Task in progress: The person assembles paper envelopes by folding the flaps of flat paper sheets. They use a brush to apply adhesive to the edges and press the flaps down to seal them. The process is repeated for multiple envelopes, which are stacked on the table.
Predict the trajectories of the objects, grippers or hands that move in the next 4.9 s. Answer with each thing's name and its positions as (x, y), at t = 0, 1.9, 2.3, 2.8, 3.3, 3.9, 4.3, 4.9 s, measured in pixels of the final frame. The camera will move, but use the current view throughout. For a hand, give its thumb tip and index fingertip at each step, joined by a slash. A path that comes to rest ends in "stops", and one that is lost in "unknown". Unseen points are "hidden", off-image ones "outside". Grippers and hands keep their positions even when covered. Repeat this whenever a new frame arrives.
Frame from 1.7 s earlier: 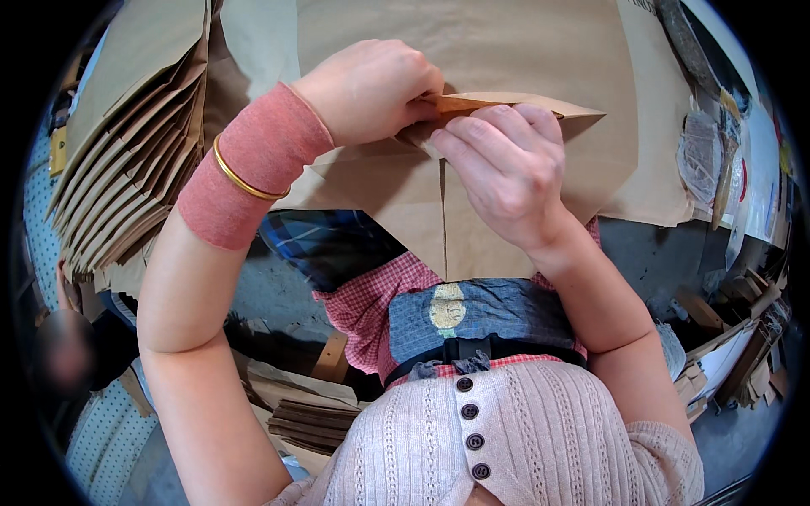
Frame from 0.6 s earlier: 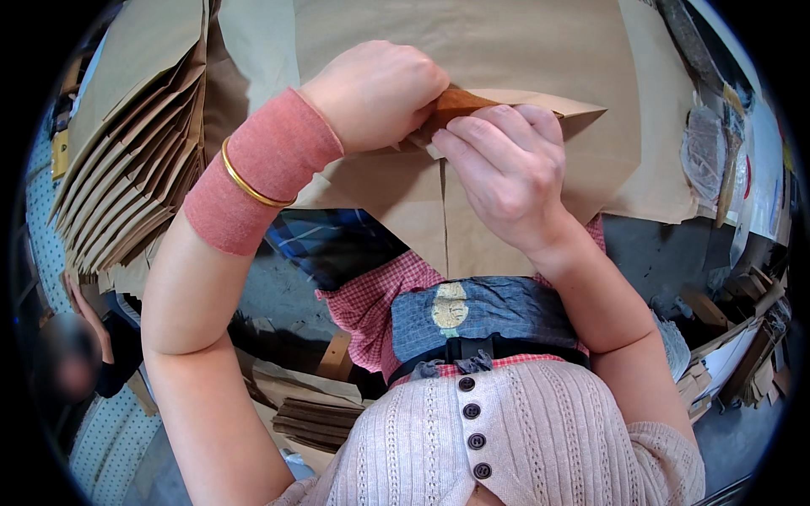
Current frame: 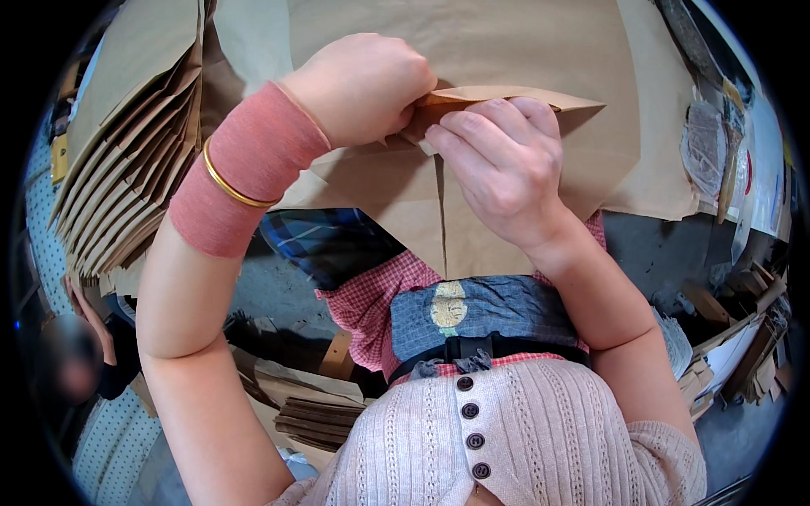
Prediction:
left hand: (397, 103)/(392, 98) (406, 103)/(399, 100) (407, 104)/(404, 97) (408, 98)/(402, 92) (404, 98)/(396, 93) (410, 97)/(404, 91) (412, 94)/(404, 91) (403, 97)/(397, 89)

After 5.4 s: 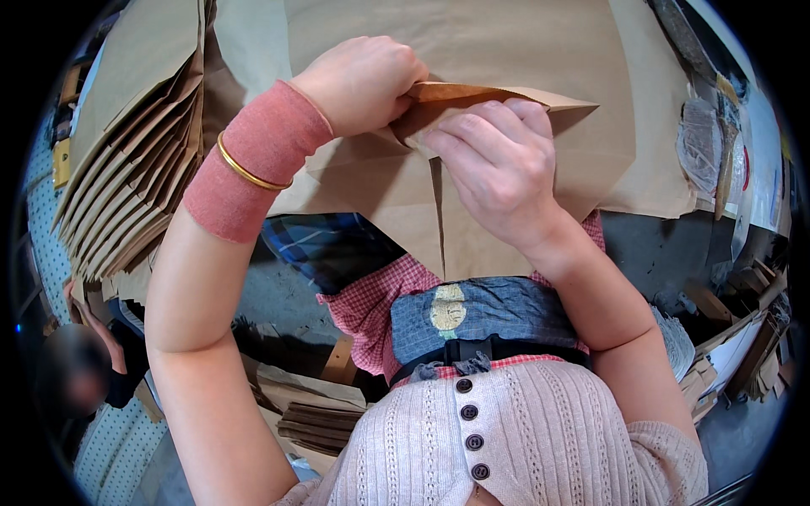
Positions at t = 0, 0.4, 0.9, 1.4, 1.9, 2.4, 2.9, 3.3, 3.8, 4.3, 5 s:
brown paper envelope: (457, 78) (456, 79) (455, 77) (457, 75) (457, 72) (458, 73) (466, 56) (458, 41) (453, 29) (433, 23) outside
wooden-handled glue brush: (726, 154) (726, 154) (726, 154) (726, 154) (726, 154) (726, 154) (726, 154) (726, 154) (726, 154) (726, 154) (735, 131)
left hand: (398, 99)/(395, 94) (402, 99)/(399, 94) (404, 96)/(400, 89) (399, 98)/(396, 90) (403, 92)/(400, 90) (408, 86)/(402, 82) (436, 73)/(423, 52) (436, 37)/(429, 27) (435, 147)/(429, 137) (380, 142)/(395, 104) (394, 172)/(384, 131)
right hand: (447, 156)/(448, 148) (449, 155)/(448, 145) (448, 154)/(449, 146) (448, 153)/(448, 145) (449, 152)/(448, 144) (448, 157)/(445, 146) (445, 188)/(451, 182) (471, 196)/(464, 151) (539, 163)/(512, 103) (592, 151)/(565, 120) (702, 158)/(693, 124)

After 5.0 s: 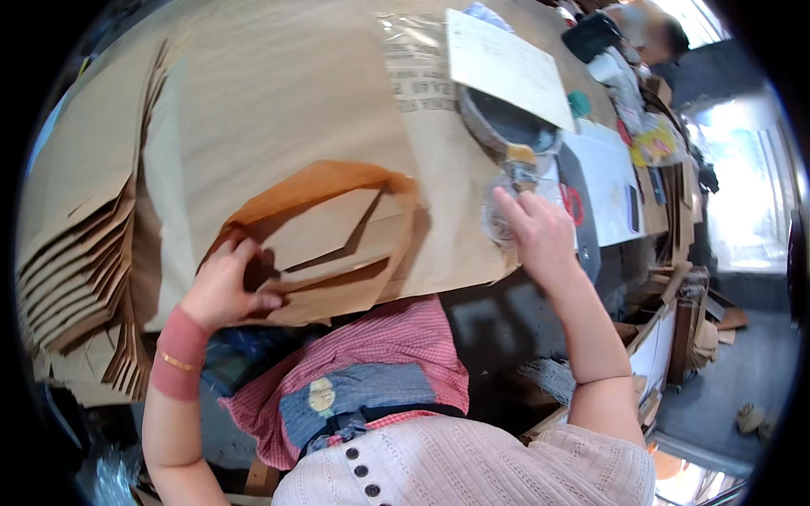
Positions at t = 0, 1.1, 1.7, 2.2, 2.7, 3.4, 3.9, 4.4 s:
brown paper envelope: (294, 149) (297, 147) (281, 177) (284, 171) (279, 174) (286, 179) (297, 167) (295, 176)
wooden-handled glue brush: (521, 187) (568, 125) (290, 255) (422, 210) (354, 203) (347, 236) (365, 149) (336, 164)
left hand: (265, 293)/(257, 261) (277, 321)/(246, 224) (294, 308)/(262, 212) (279, 307)/(261, 257) (272, 287)/(260, 274) (267, 226)/(253, 224) (276, 225)/(277, 228) (267, 240)/(251, 202)
right hand: (503, 223)/(487, 200) (579, 119)/(571, 118) (294, 236)/(296, 247) (413, 210)/(407, 214) (367, 208)/(356, 201) (345, 229)/(348, 235) (409, 150)/(384, 138) (381, 159)/(352, 154)

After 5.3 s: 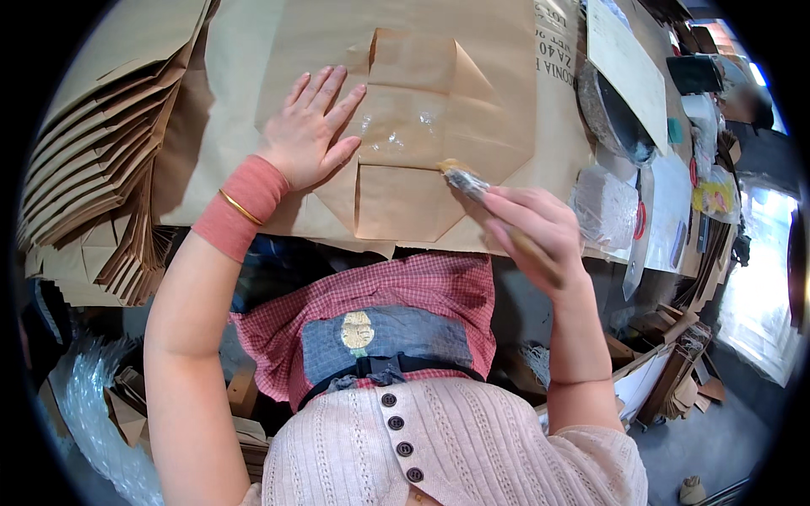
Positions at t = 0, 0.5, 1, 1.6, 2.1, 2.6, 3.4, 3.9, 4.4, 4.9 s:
brown paper envelope: (405, 70) (402, 67) (409, 74) (408, 69) (406, 49) (395, 39) (408, 47) (400, 68) (406, 71) (409, 72)
wooden-handled glue brush: (494, 213) (447, 239) (445, 253) (480, 278) (489, 40) (390, 30) (630, 192) stops
left hand: (353, 135)/(360, 83) (358, 125)/(363, 82) (352, 108)/(370, 84) (345, 115)/(361, 93) (343, 124)/(362, 96) (348, 129)/(340, 105) (322, 95)/(323, 73) (311, 110)/(317, 101) (314, 181)/(351, 153) (333, 169)/(324, 157)
right hand: (486, 233)/(477, 210) (440, 223)/(433, 209) (440, 236)/(440, 236) (468, 267)/(465, 251) (477, 44)/(474, 41) (379, 30)/(400, 39) (568, 199)/(569, 175) (490, 143)/(478, 120) (504, 210)/(488, 179) (474, 176)/(477, 172)

